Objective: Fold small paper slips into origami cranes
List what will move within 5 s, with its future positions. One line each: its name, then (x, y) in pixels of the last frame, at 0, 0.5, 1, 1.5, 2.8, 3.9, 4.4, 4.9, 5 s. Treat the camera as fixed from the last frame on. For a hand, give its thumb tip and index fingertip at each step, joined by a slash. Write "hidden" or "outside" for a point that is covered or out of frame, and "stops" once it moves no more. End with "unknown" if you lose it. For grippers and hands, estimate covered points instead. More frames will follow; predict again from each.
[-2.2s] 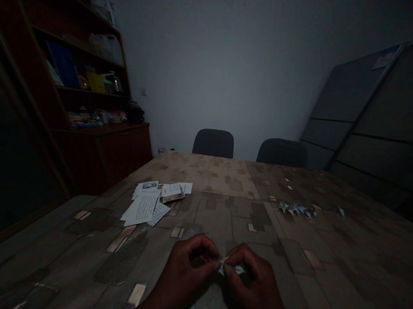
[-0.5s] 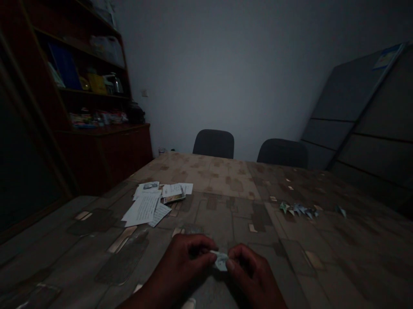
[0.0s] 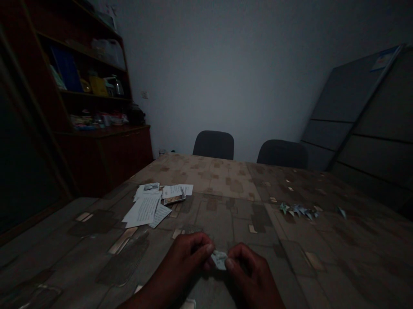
left hand: (214, 242)/(211, 260) (217, 253)/(213, 264) (222, 255)/(214, 255) (217, 249)/(210, 257) (220, 255)/(212, 263) (217, 263)/(214, 253) (225, 261)/(219, 258) (218, 261)/(215, 258) (218, 262)/(215, 258)
right hand: (226, 258)/(229, 271) (223, 264)/(224, 272) (225, 261)/(228, 273) (224, 262)/(227, 275) (223, 266)/(227, 278) (225, 260)/(226, 265) (227, 259)/(229, 255) (230, 264)/(226, 263) (232, 265)/(226, 260)

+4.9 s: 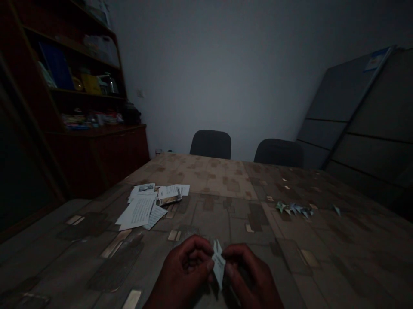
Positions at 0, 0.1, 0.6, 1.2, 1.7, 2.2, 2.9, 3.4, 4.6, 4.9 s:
pale folded paper crane: (219, 264) (219, 263) (219, 266) (221, 264) (219, 267) (218, 272) (219, 273) (218, 279) (219, 259) (218, 258)
left hand: (214, 261)/(211, 259) (214, 262)/(210, 259) (214, 264)/(215, 265) (218, 270)/(219, 262) (213, 266)/(216, 269) (215, 265)/(210, 274) (217, 270)/(210, 259) (215, 279)/(209, 264) (213, 261)/(218, 259) (215, 262)/(218, 260)
right hand: (226, 265)/(222, 264) (228, 266)/(221, 260) (232, 269)/(222, 271) (231, 269)/(225, 266) (226, 269)/(223, 273) (224, 267)/(226, 269) (220, 265)/(224, 251) (219, 261)/(222, 251) (225, 262)/(225, 269) (225, 261)/(217, 265)

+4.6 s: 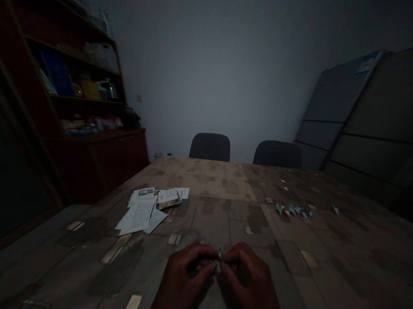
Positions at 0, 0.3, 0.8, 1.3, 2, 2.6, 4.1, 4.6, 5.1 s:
pale folded paper crane: (219, 262) (218, 261) (217, 271) (215, 266) (218, 265) (217, 264) (217, 265) (217, 267) (219, 264)
left hand: (213, 264)/(218, 262) (215, 265)/(218, 263) (217, 264)/(209, 271) (221, 269)/(208, 273) (221, 275)/(212, 278) (219, 273)/(213, 275) (219, 269)/(212, 273) (222, 274)/(213, 277) (223, 268)/(213, 277)
right hand: (225, 264)/(225, 272) (225, 264)/(217, 268) (229, 267)/(220, 270) (221, 276)/(218, 282) (223, 272)/(225, 279) (219, 269)/(225, 264) (225, 272)/(224, 269) (225, 272)/(224, 276) (220, 265)/(221, 267)

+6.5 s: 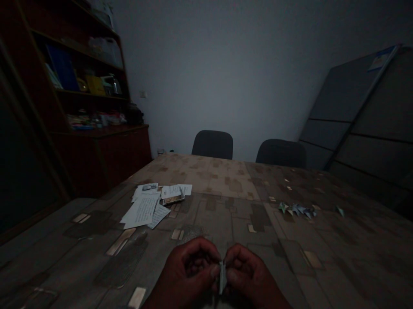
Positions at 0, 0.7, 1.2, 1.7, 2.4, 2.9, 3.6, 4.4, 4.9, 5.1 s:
pale folded paper crane: (222, 276) (221, 275) (222, 277) (221, 279) (220, 279) (221, 268) (221, 265) (221, 274) (219, 274) (220, 267)
left hand: (222, 267)/(216, 266) (221, 261)/(213, 265) (223, 269)/(213, 267) (222, 265)/(214, 270) (221, 266)/(211, 270) (219, 257)/(214, 257) (217, 247)/(213, 246) (220, 256)/(216, 266) (222, 261)/(212, 267) (219, 247)/(213, 257)
right hand: (228, 275)/(225, 270) (228, 272)/(224, 269) (228, 275)/(224, 272) (227, 275)/(224, 272) (226, 277)/(223, 274) (229, 269)/(225, 266) (229, 266)/(225, 263) (227, 273)/(224, 269) (226, 274)/(223, 270) (227, 268)/(223, 263)

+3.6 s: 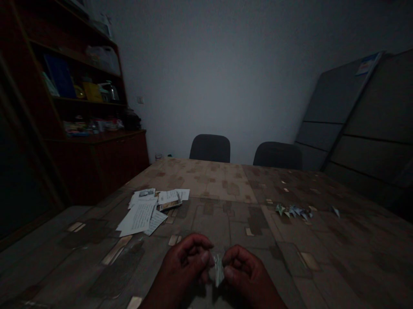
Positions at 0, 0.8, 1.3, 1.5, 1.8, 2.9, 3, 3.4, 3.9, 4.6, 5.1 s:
pale folded paper crane: (218, 270) (218, 279) (216, 280) (217, 272) (220, 266) stops
left hand: (214, 252)/(210, 250) (216, 261)/(213, 271) (219, 266)/(209, 273) (215, 251)/(210, 262) (221, 267)/(216, 266) (217, 279)/(215, 279) (219, 277)/(214, 280) (221, 273)/(212, 275) (211, 267)/(222, 266) (213, 274)/(218, 282) (217, 269)/(217, 287)
right hand: (226, 270)/(223, 268) (224, 278)/(221, 274) (223, 279)/(221, 275) (224, 273)/(221, 269) (225, 266)/(223, 263) (226, 275)/(222, 279) (226, 276)/(222, 280) (226, 278)/(219, 284) (226, 263)/(221, 289) (219, 274)/(219, 281) (223, 272)/(221, 280)

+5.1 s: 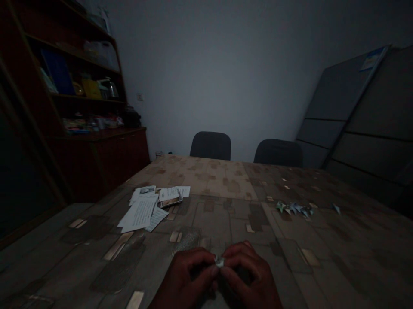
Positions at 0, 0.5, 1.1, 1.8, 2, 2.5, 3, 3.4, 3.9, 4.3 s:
pale folded paper crane: (219, 263) (221, 260) (222, 273) (223, 278) (224, 277) (221, 275) stops
left hand: (218, 265)/(217, 283) (223, 270)/(220, 270) (220, 275)/(220, 283) (221, 289)/(221, 290) (222, 280)/(221, 283) (220, 273)/(218, 279) (219, 273)/(220, 281) (215, 276)/(218, 286) stops
right hand: (224, 268)/(222, 276) (223, 267)/(220, 274) (236, 266)/(225, 262) (232, 273)/(222, 266) (233, 268)/(226, 267) (229, 271)/(223, 275) (232, 271)/(225, 273) (228, 272)/(225, 280) (230, 273)/(224, 281) (230, 269)/(221, 273)

